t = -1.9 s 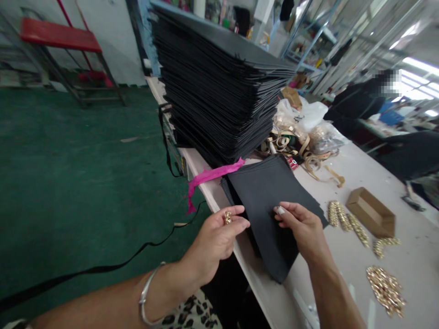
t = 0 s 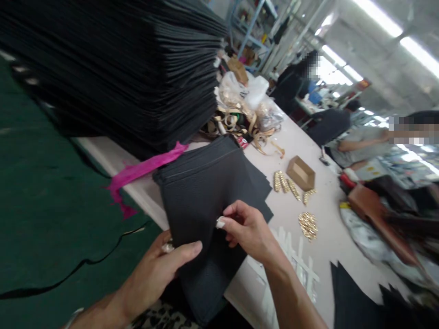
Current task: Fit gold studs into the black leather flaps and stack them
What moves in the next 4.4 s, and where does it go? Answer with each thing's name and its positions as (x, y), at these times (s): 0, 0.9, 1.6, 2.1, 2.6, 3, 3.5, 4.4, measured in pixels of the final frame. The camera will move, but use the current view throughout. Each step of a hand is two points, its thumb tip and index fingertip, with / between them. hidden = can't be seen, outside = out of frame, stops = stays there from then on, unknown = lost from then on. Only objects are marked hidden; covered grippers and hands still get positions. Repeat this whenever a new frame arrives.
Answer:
black leather flap: (204, 236) (274, 276) (277, 274) (279, 273) (279, 265) (277, 264) (276, 263) outside
handful of gold studs: (168, 246) (264, 327) hidden hidden outside outside outside (280, 305)
left hand: (206, 240)/(212, 223) (258, 322)/(279, 295) unknown
right hand: (219, 219)/(227, 217) (332, 266)/(319, 252) (313, 238)/(316, 238) (318, 253)/(313, 253) (286, 289)/(280, 291) (282, 285)/(279, 289) (282, 283)/(284, 280) outside

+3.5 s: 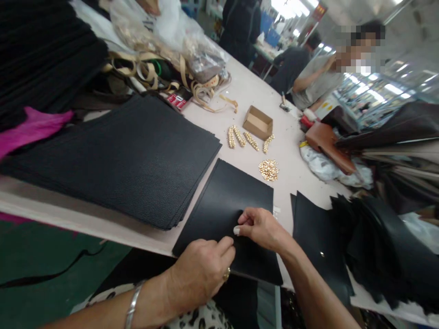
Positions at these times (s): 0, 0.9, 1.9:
black leather flap: (232, 215) (322, 229) (322, 229)
handful of gold studs: (227, 272) (226, 249) (118, 256)
left hand: (224, 266)/(233, 257) (231, 251)/(239, 234) (151, 248)/(158, 242)
right hand: (240, 228)/(242, 225) (307, 247)/(303, 234) (188, 195)/(182, 191)

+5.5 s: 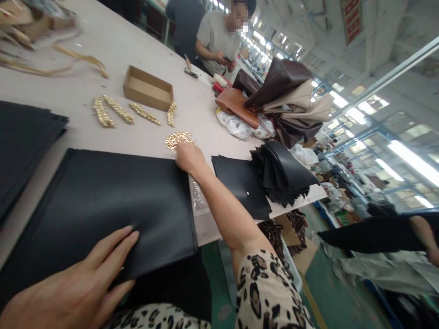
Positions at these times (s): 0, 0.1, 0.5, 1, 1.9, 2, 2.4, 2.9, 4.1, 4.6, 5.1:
black leather flap: hidden hidden (125, 219) (120, 218) (122, 214) (116, 217) (115, 213) (115, 217) (116, 218) (146, 222) (215, 198)
handful of gold studs: hidden hidden hidden hidden hidden hidden hidden hidden hidden (127, 292) (97, 279)
gold stud: hidden hidden hidden hidden (107, 241) (102, 243) (105, 239) hidden hidden (130, 246) (153, 249)

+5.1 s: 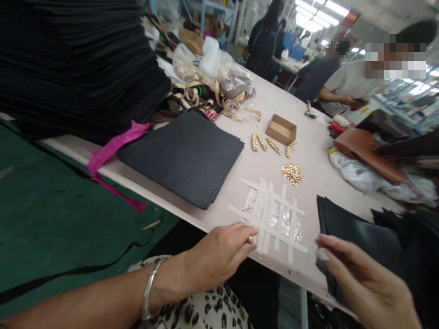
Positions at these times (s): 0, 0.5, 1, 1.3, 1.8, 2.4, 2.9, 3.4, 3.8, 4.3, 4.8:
black leather flap: (185, 157) (185, 157) (185, 157) (185, 157) (185, 157) (185, 157) (185, 157) (185, 159) (196, 168) (191, 163) (194, 167)
handful of gold studs: (250, 239) (236, 231) (217, 227) (205, 224) (184, 219) (177, 219) (176, 219) (149, 212) (132, 204) (149, 176) (153, 174)
gold stud: (305, 252) (363, 277) stops
gold stud: hidden hidden hidden hidden hidden hidden hidden (193, 194) (188, 166) (184, 163) (184, 159)
left hand: (254, 245)/(262, 238) (232, 234)/(246, 208) (222, 238)/(239, 210) (214, 234)/(228, 205) (183, 226)/(203, 205) (178, 227)/(198, 199) (177, 225)/(196, 203) (164, 206)/(171, 201) (149, 192)/(156, 190) (167, 167)/(173, 168) (172, 170)/(175, 174)
right hand: (309, 256)/(306, 241) (244, 238)/(237, 228) (236, 235)/(227, 230) (225, 230)/(217, 230) (196, 218)/(190, 218) (187, 217)/(182, 226) (181, 216)/(177, 221) (188, 195)/(193, 191) (188, 167)/(192, 167) (175, 161)/(189, 165) (178, 157)/(187, 161)

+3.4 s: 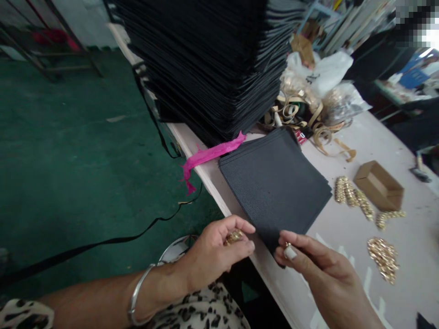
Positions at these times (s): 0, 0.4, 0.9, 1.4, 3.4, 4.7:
black leather flap: (276, 187) (273, 195) (280, 194) (282, 197) (329, 291) (350, 294)
handful of gold studs: (234, 237) (225, 222) (249, 201) (247, 195) hidden hidden
gold stud: (287, 245) (277, 197) (281, 197) (282, 192) hidden hidden
left hand: (255, 244)/(255, 234) (249, 223)/(247, 215) (277, 205)/(275, 202) (272, 203)/(269, 206) (274, 302)/(316, 300) (314, 328)/(325, 313)
right hand: (286, 248)/(281, 235) (281, 201)/(278, 197) (279, 195)/(278, 196) (282, 190)/(279, 192) (429, 309)/(413, 297) (336, 308)/(327, 305)

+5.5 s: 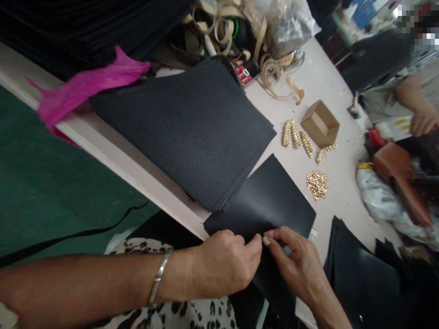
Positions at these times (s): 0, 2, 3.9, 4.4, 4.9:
black leather flap: (268, 218) (384, 286) stops
black leather flap: (192, 128) (192, 128) (189, 196) (189, 194) (262, 223)
gold stud: (263, 237) hidden hidden hidden outside
left hand: (253, 262)/(263, 246) (263, 278)/(261, 276) (145, 203)/(170, 189) unknown

